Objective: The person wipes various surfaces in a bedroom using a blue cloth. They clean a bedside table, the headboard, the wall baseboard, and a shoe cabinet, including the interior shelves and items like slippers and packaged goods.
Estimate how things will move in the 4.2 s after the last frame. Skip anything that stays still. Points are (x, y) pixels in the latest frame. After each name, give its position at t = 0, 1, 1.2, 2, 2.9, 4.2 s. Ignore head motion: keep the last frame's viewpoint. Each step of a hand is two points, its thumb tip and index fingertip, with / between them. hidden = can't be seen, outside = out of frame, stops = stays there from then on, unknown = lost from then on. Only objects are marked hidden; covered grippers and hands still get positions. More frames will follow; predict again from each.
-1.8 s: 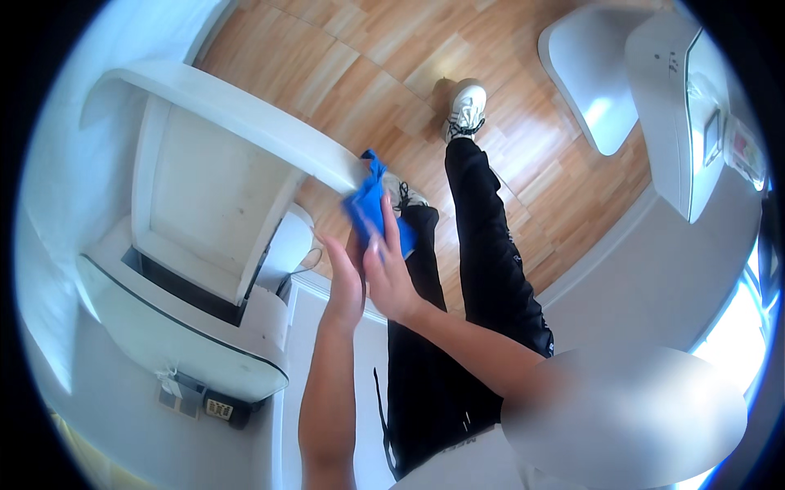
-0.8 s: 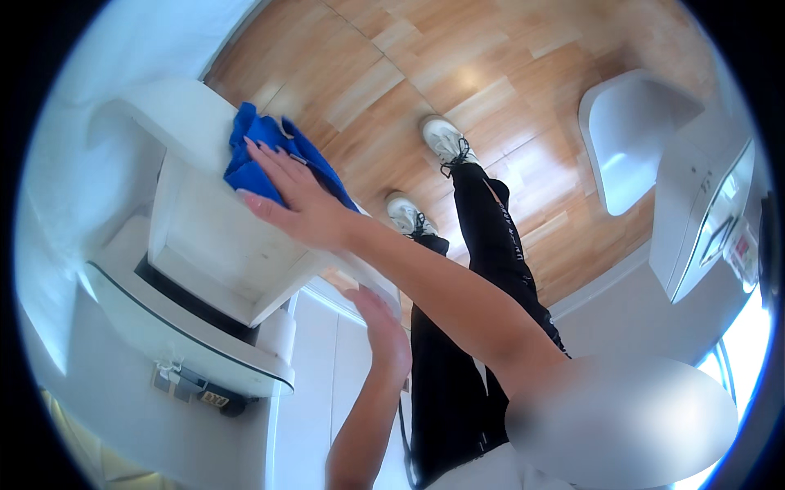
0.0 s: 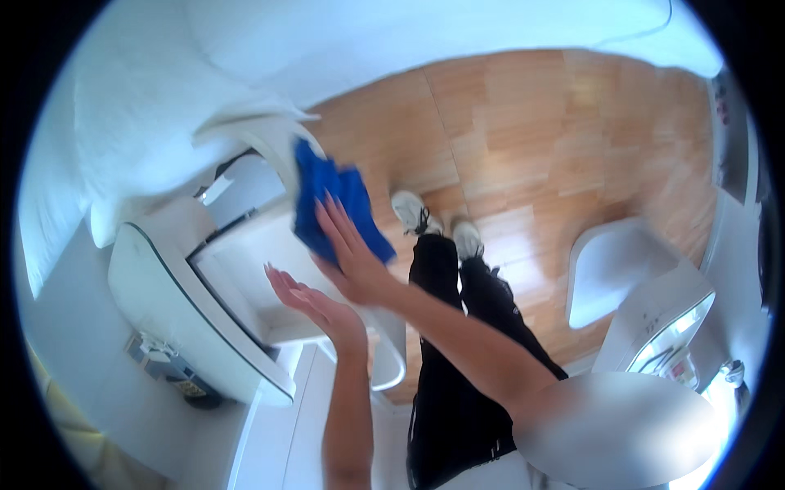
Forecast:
blue cloth: (334, 208) (187, 174) (199, 160) (240, 221) (66, 217) outside
white bedside table drawer: (282, 269) (282, 269) (282, 269) (252, 273) hidden hidden
left hand: (299, 294)/(272, 269) (341, 255)/(300, 247) (322, 278)/(295, 294) (302, 295)/(304, 302) (79, 305)/(87, 307) outside
right hand: (313, 262)/(313, 209) (188, 199)/(191, 188) (199, 156)/(209, 164) (231, 216)/(241, 232) (41, 194)/(73, 191) (123, 473)/(121, 463)

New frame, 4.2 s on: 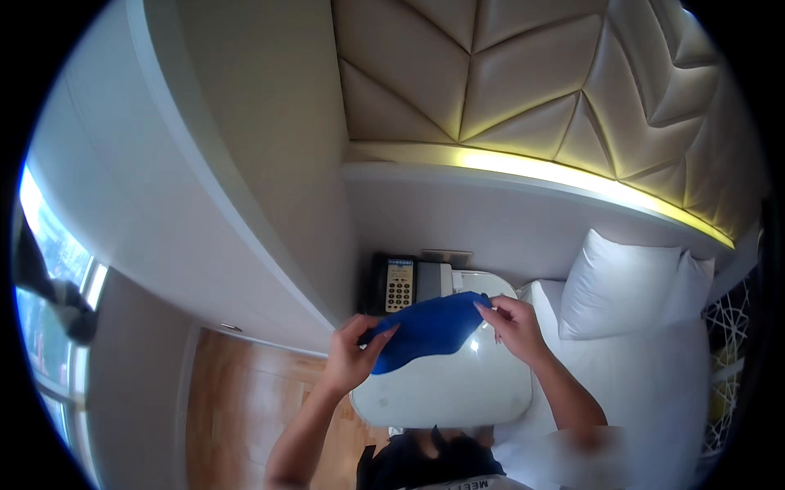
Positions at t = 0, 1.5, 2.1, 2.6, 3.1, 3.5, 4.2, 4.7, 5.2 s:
blue cloth: (426, 327) (391, 162) (446, 167) (603, 196) (635, 202) (629, 201) (629, 252) (582, 240) (614, 312)
left hand: (387, 333)/(381, 331) (388, 171)/(374, 158) (388, 169)/(382, 159) (561, 203)/(565, 188) (592, 202)/(588, 187) (595, 202)/(587, 189) (601, 201)/(592, 189) (598, 200)/(592, 185) (583, 280)/(570, 270)
right hand: (481, 311)/(483, 318) (387, 173)/(392, 158) (440, 187)/(443, 167) (601, 205)/(603, 191) (629, 204)/(629, 200) (625, 212)/(627, 201) (612, 238)/(613, 243) (574, 240)/(575, 241) (631, 306)/(614, 291)

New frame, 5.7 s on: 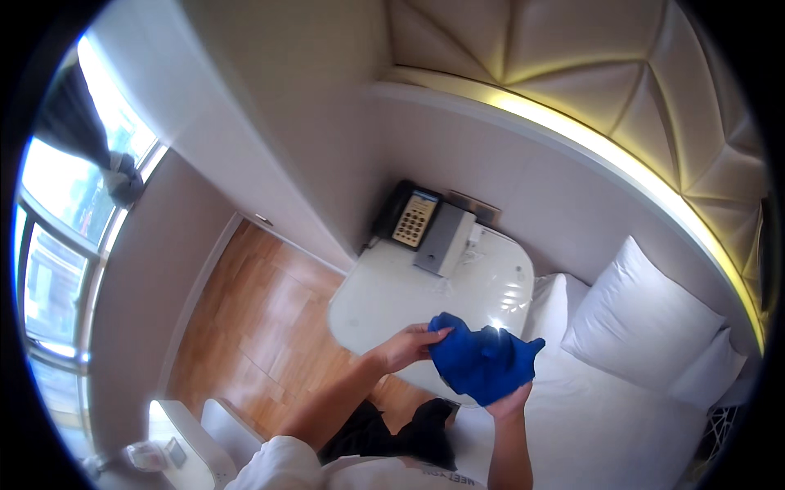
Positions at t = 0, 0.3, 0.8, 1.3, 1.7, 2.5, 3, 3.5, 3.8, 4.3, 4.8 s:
blue cloth: (483, 360) (333, 345) (237, 335) (242, 292) (244, 283) (314, 296) (341, 256) (372, 282) (377, 290) (378, 291) (348, 273)
left hand: (444, 328)/(456, 332) (316, 303)/(320, 308) (226, 320)/(222, 316) (233, 292)/(226, 285) (228, 284)/(230, 280) (297, 283)/(296, 283) (315, 250)/(321, 241) (337, 283)/(345, 272) (340, 288)/(350, 277) (332, 285)/(344, 274) (300, 257)/(303, 255)
right hand: (527, 347)/(497, 332) (371, 370)/(368, 362) (252, 337)/(257, 327) (250, 291)/(258, 285) (244, 295)/(248, 290) (324, 313)/(332, 309) (347, 252)/(356, 258) (365, 274)/(374, 276) (368, 282)/(370, 284) (365, 280)/(368, 284) (340, 259)/(346, 264)

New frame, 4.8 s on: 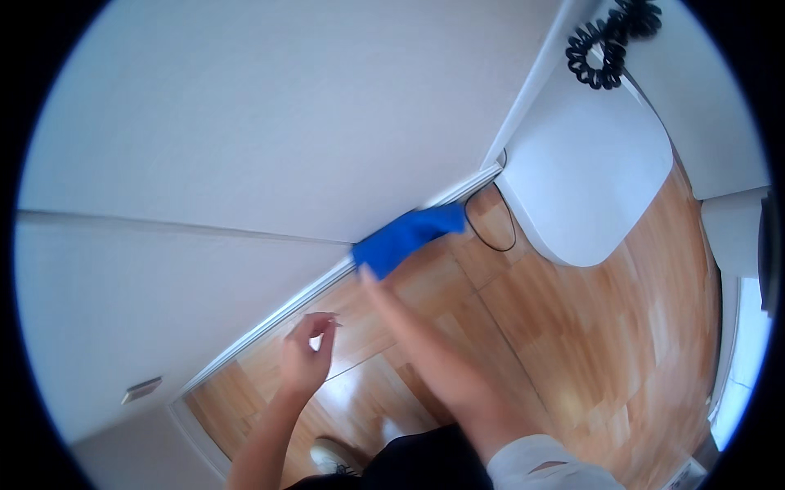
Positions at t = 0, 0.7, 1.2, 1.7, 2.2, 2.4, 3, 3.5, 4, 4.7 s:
blue cloth: (405, 238) (363, 285) (335, 301) (292, 336) (225, 383) (233, 367) (197, 399) (185, 403) (240, 392) (176, 357)
left hand: (333, 328)/(332, 316) (358, 365)/(356, 352) (338, 281)/(342, 281) (299, 315)/(302, 313) (230, 361)/(231, 358) (238, 366)/(239, 361) (199, 393)/(195, 394) (183, 402)/(183, 407) (246, 381)/(242, 374) (197, 340)/(173, 342)
right hand: (369, 241)/(382, 236) (345, 298)/(361, 276) (343, 307)/(340, 295) (302, 374)/(282, 349) (266, 399)/(257, 395) (248, 408)/(241, 404) (222, 441)/(218, 439) (198, 431)/(193, 427) (220, 435)/(212, 431) (221, 424)/(206, 422)

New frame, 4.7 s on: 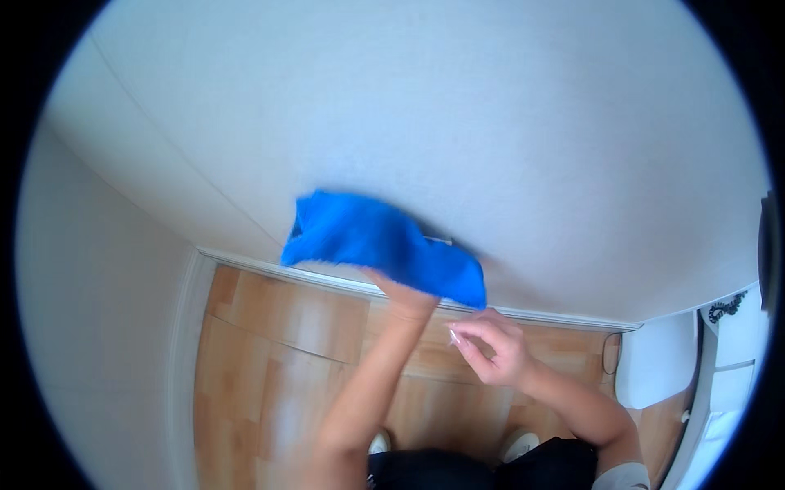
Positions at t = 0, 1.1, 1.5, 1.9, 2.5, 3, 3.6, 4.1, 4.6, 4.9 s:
blue cloth: (380, 243) (390, 263) (395, 254) (384, 282) (367, 298) (153, 370) (140, 345) (161, 334) (163, 288) (164, 306)
left hand: (439, 256)/(402, 232) (450, 258)/(415, 242) (450, 261)/(437, 247) (436, 266)/(406, 251) (371, 303)/(369, 289) (136, 367)/(153, 346) (135, 338)/(153, 339) (156, 352)/(154, 343) (146, 326)/(146, 326) (143, 379)/(141, 376)
right hand: (459, 338)/(454, 328) (485, 337)/(486, 344) (480, 339)/(482, 348) unknown

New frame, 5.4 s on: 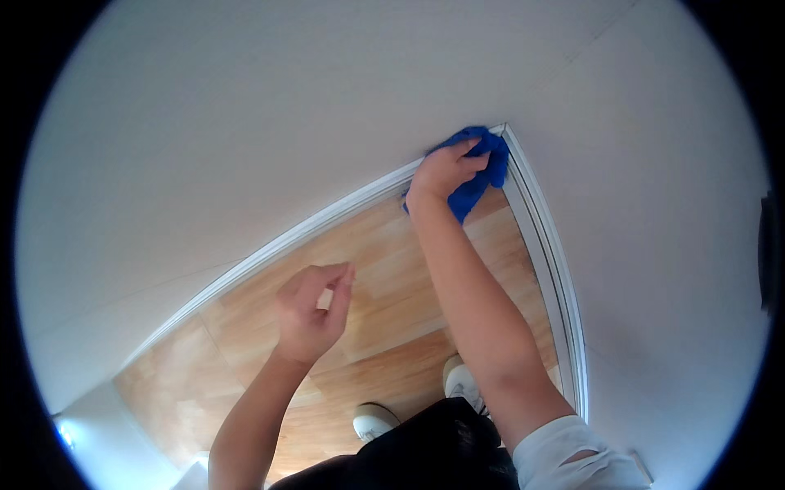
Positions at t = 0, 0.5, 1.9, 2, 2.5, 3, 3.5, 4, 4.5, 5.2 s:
blue cloth: (469, 169) (305, 235) (551, 140) (552, 136) (539, 124) (552, 120) (558, 118) (582, 106) (580, 98) (573, 99)
left hand: (343, 276)/(342, 275) (359, 283)/(363, 266) (568, 127)/(552, 136) (570, 127)/(554, 133) (551, 117)/(539, 123) (562, 113)/(548, 122) (568, 112)/(564, 112) (589, 104)/(585, 104) (587, 97)/(580, 101) (585, 97)/(584, 100)
right hand: (465, 144)/(474, 155) (343, 194)/(324, 195) (652, 137)/(647, 133) (648, 140)/(643, 136) (604, 127)/(598, 125) (597, 122)/(592, 120) (621, 111)/(617, 109) (620, 105)/(617, 105) (613, 96)/(610, 96) (623, 95)/(620, 94)

